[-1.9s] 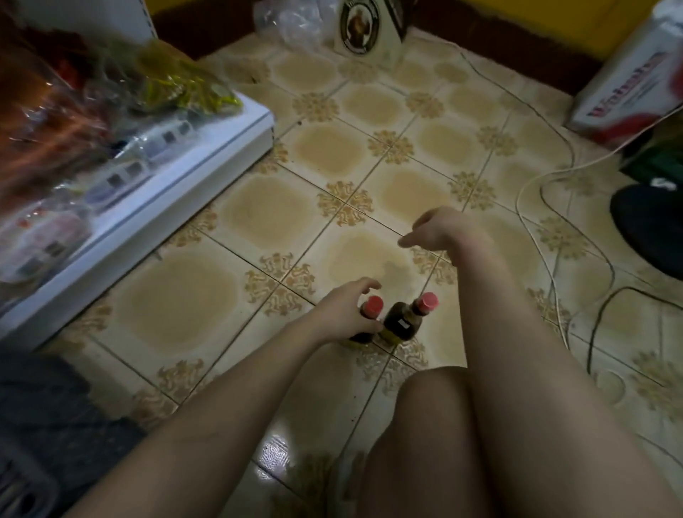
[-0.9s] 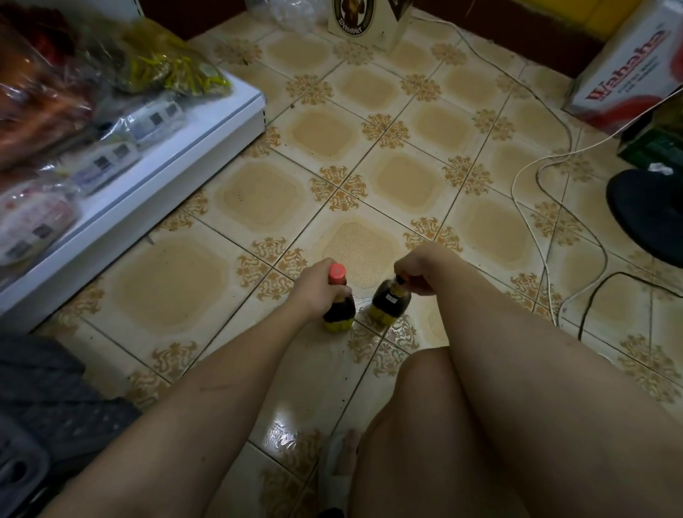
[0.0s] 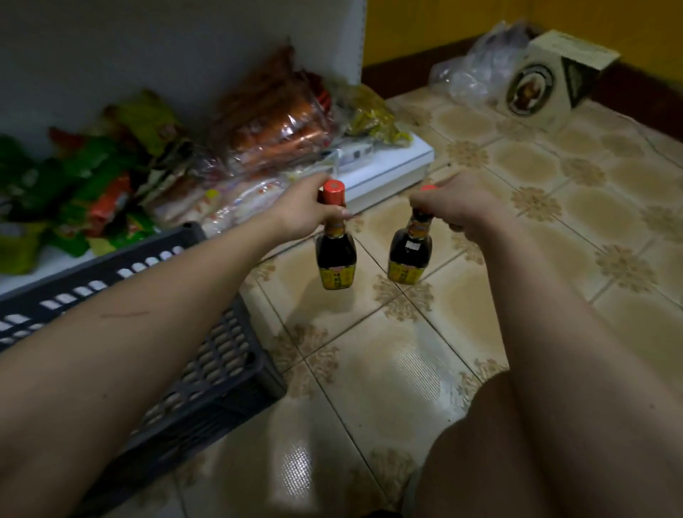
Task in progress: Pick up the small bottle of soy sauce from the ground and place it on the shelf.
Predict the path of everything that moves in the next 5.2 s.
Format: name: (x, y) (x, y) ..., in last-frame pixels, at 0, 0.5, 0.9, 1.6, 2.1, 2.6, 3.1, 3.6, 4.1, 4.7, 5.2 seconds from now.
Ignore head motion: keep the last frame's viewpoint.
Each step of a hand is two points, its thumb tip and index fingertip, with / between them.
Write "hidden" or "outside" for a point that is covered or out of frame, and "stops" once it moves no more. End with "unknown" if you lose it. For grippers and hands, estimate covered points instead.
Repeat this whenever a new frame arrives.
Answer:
small soy sauce bottle with yellow label: (335, 248) (182, 131) outside outside outside outside outside outside outside outside outside
small soy sauce bottle with yellow label: (411, 248) (279, 141) outside outside outside outside outside stops
left hand: (347, 207)/(335, 192) (181, 32)/(150, 4) outside unknown
right hand: (407, 194)/(423, 192) (258, 22)/(301, 54) outside outside outside outside outside outside outside outside unknown

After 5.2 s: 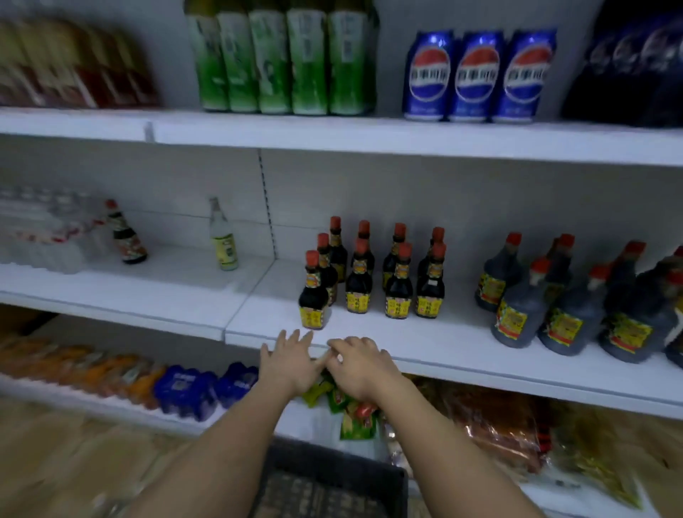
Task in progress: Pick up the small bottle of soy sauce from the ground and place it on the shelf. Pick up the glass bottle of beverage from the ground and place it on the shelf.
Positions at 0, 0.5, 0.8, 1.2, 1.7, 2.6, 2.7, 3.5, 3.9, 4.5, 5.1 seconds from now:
soy sauce bottle with orange checkered label: hidden outside outside outside outside outside outside outside outside outside (41, 256)
soy sauce bottle with orange checkered label: hidden hidden hidden hidden hidden outside outside outside outside outside (52, 265)
left hand: (328, 349)/(308, 329) outside unknown
right hand: (328, 351)/(328, 335) outside outside unknown

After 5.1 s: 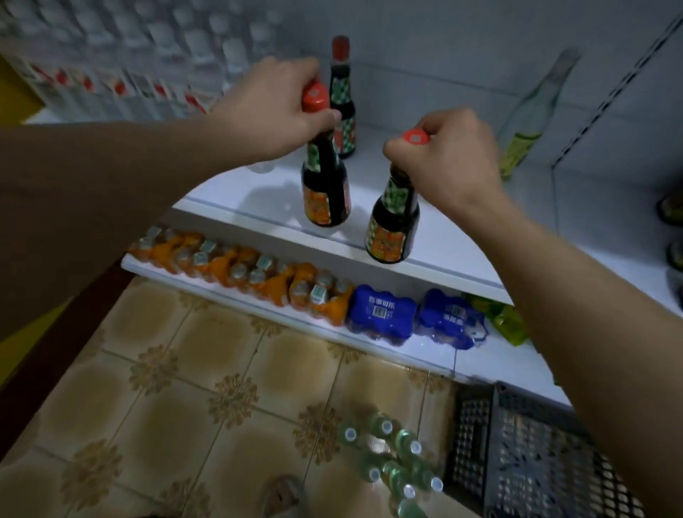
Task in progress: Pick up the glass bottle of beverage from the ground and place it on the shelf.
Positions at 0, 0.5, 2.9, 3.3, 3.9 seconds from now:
soy sauce bottle with orange checkered label: (395, 214) (385, 184) (379, 133) stops
left hand: (339, 112)/(311, 107) (346, 118)/(337, 106) unknown
right hand: (395, 144)/(415, 164) (387, 120)/(401, 132) (362, 221)/(367, 214) (360, 350)/(365, 345) outside

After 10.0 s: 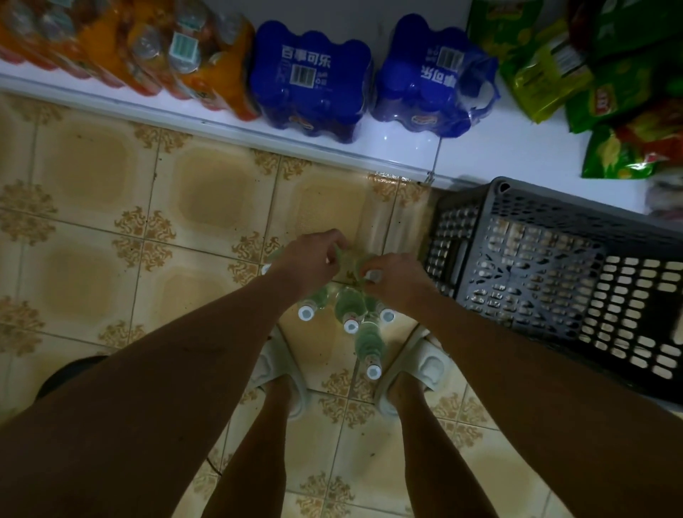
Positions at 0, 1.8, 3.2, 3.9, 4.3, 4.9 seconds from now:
clear glass bottle with yellow-green label: (382, 310) (382, 310) (382, 310) (382, 310) (382, 310) (377, 296)

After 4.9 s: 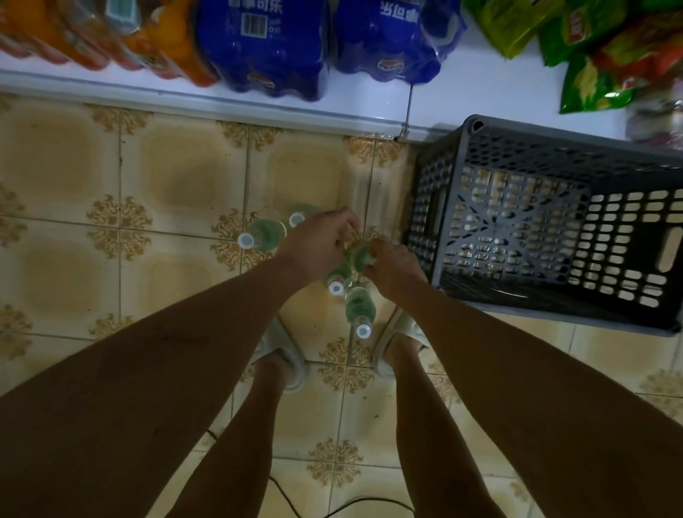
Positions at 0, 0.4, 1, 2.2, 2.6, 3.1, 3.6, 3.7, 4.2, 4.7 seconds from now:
clear glass bottle with yellow-green label: (361, 256) (390, 226) (427, 173) hidden hidden hidden hidden hidden hidden hidden
left hand: (339, 246)/(358, 228) (380, 258)/(384, 213) (427, 200)/(425, 166) unknown
right hand: (366, 263)/(372, 248) (386, 218)/(399, 211) (464, 104)/(446, 139) unknown

